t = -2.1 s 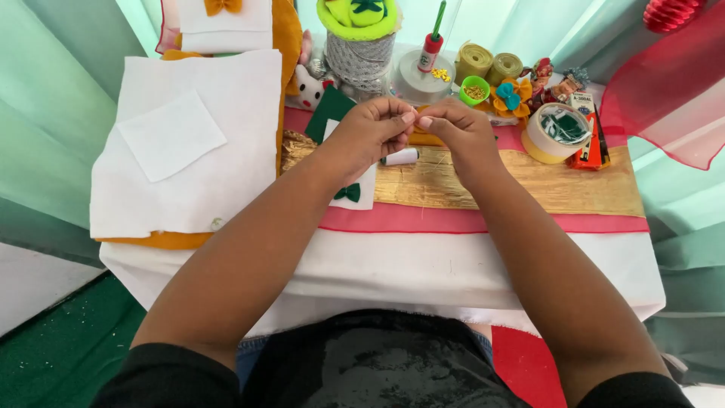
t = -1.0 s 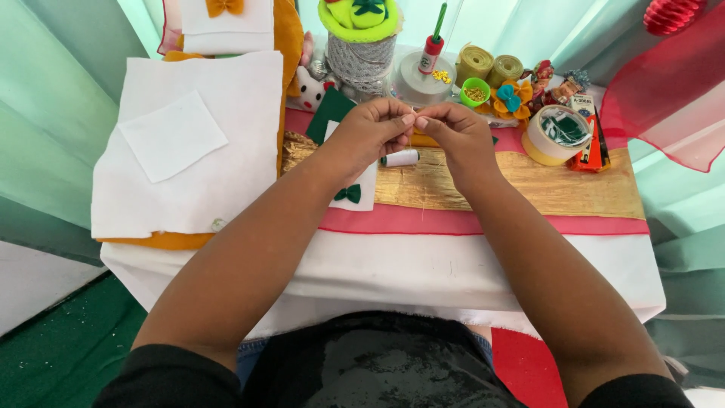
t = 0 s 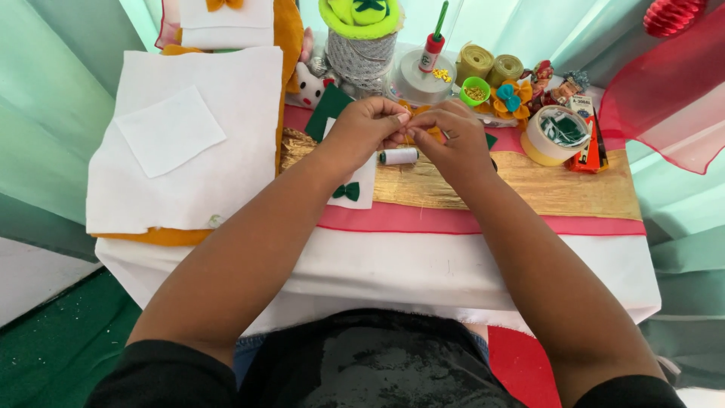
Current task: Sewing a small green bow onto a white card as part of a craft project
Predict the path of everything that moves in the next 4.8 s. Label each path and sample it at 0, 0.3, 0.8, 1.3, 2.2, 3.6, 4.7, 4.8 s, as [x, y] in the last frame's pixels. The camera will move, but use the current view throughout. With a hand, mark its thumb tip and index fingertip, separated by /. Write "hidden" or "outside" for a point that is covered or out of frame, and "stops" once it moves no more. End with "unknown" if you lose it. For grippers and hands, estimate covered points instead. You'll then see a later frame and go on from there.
needle with white thread: [409, 126] [410, 124] [411, 118] [417, 120] [409, 134] [403, 131] [407, 145] [404, 145]
left hand: [407, 117]/[408, 115] [405, 113]/[407, 107] [398, 109]/[405, 97] [414, 116]/[418, 115] [407, 118]/[407, 117] [403, 103]/[404, 103] [419, 117]/[421, 116] [415, 114]/[417, 111]
right hand: [410, 130]/[409, 122] [409, 128]/[414, 118] [416, 119]/[421, 114] [420, 117]/[422, 114] [404, 145]/[406, 96] [426, 138]/[404, 145] [426, 122]/[417, 91] [422, 125]/[422, 80]

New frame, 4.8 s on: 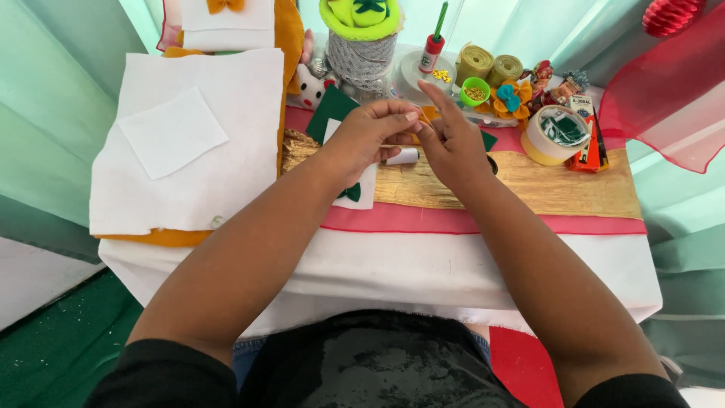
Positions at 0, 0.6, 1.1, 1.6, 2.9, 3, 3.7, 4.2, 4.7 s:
needle with white thread: [404, 145] [418, 128] [408, 120] [403, 117] [410, 123] [409, 124] [417, 123] [423, 109] [417, 113]
left hand: [416, 115]/[417, 112] [411, 117]/[417, 135] [403, 101]/[410, 104] [396, 94]/[402, 96] [407, 108]/[408, 98] [407, 108]/[408, 98] [412, 126]/[412, 119] [411, 117]/[414, 115] [417, 111]/[419, 107]
right hand: [422, 126]/[423, 81] [433, 113]/[426, 97] [416, 128]/[414, 109] [409, 122]/[402, 121] [416, 129]/[420, 128] [414, 134]/[418, 127] [426, 115]/[430, 113] [440, 100]/[437, 95] [420, 119]/[416, 109]

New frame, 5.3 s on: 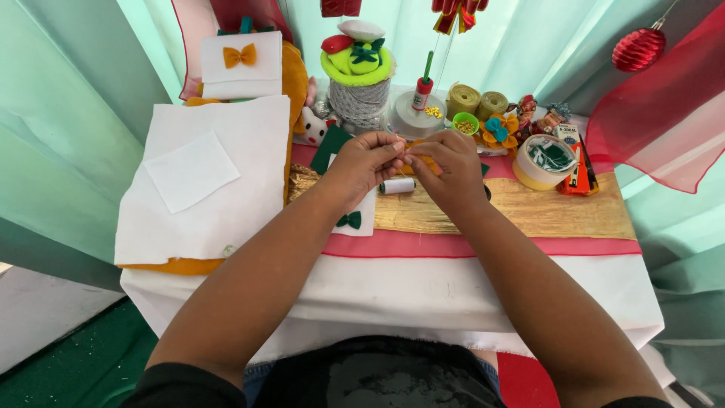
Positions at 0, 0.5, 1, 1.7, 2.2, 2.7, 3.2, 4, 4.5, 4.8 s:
needle with white thread: [406, 153] [406, 160] [404, 170] [408, 157] [410, 155] [408, 154] [409, 155] [409, 148] stops
left hand: [403, 144]/[403, 142] [406, 152]/[405, 149] [400, 152]/[396, 129] [398, 148]/[405, 155] [408, 154]/[411, 151] [405, 155]/[409, 156] [401, 153]/[402, 154] [395, 147]/[398, 148] stops
right hand: [407, 157]/[408, 149] [406, 162]/[409, 157] [401, 169]/[405, 160] [410, 160]/[413, 152] [413, 156]/[415, 148] [409, 156]/[414, 142] [413, 163]/[411, 129] [434, 152]/[421, 150] stops

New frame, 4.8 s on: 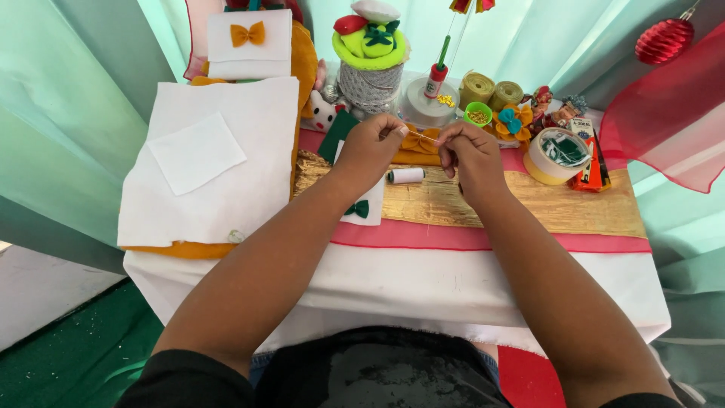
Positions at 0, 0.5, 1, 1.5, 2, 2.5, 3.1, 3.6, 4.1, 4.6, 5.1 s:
needle with white thread: [423, 136] [425, 136] [430, 136] [426, 134] [422, 142] [399, 135] [404, 126] [405, 122] [405, 125] stops
black-handled scissors: [479, 186] [479, 186] [479, 186] [479, 186] [479, 186] [479, 186] [475, 176] [490, 159] [459, 157] [445, 153] [447, 152]
left hand: [401, 131]/[406, 134] [403, 134]/[405, 137] [407, 142]/[411, 145] [408, 129]/[412, 129] [401, 118]/[408, 122] [401, 116]/[409, 113] [399, 128]/[402, 112] [399, 123]/[395, 102] [400, 128]/[395, 104] stops
right hand: [448, 141]/[437, 142] [454, 140]/[444, 139] [461, 137]/[454, 136] [446, 147]/[438, 149] [437, 155]/[428, 156] [470, 152]/[470, 148] [473, 190]/[477, 170] [503, 163]/[484, 160] [455, 175]/[448, 145] [447, 168]/[444, 142] [446, 167]/[441, 139]

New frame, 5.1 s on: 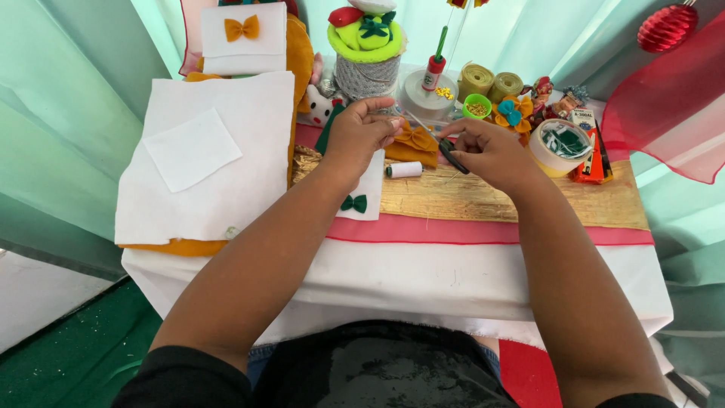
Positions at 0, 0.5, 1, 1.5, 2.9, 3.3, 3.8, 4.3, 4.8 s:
needle with white thread: [400, 124] [398, 118] [434, 165] [463, 172] [462, 148] hidden hidden hidden [454, 125]
black-handled scissors: [444, 146] [468, 166] [469, 169] stops
white felt card: [368, 185] [368, 185] [368, 185] [368, 185] [451, 109] [436, 118] [434, 124] [433, 128] [421, 122]
small green bow: [353, 203] [353, 203] [353, 203] [353, 203] [439, 133] [431, 146] [429, 135] [429, 137] [420, 126]
left hand: [397, 124]/[392, 102] [392, 121]/[393, 101] [437, 163]/[445, 139] [421, 211]/[438, 194] [442, 138]/[447, 80] [436, 145]/[429, 104] [428, 145]/[421, 89] [428, 147]/[421, 96] [420, 127]/[412, 83]
right hand: [445, 161]/[439, 133] [475, 174]/[467, 157] [456, 117]/[428, 133] [498, 104]/[486, 114] [475, 124]/[459, 132] [446, 133]/[440, 133] [454, 126]/[447, 128] [454, 128]/[448, 130] [470, 118]/[458, 116]

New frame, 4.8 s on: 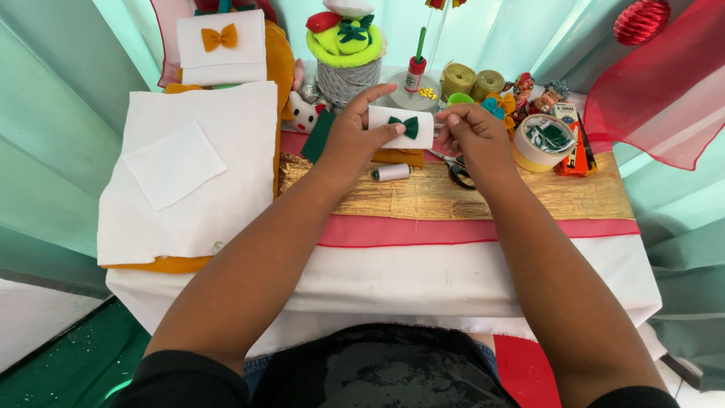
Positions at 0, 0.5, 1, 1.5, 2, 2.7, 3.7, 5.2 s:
left hand: [404, 129]/[393, 85] [401, 128]/[404, 115] [405, 130]/[409, 117] [404, 132]/[409, 116] [407, 134]/[412, 118] stops
right hand: [453, 117]/[441, 116] [423, 146]/[412, 142] [422, 145]/[412, 142] [423, 145]/[412, 143] [422, 142]/[411, 143] [420, 146]/[411, 146] [418, 147]/[412, 128] [420, 146]/[414, 131]

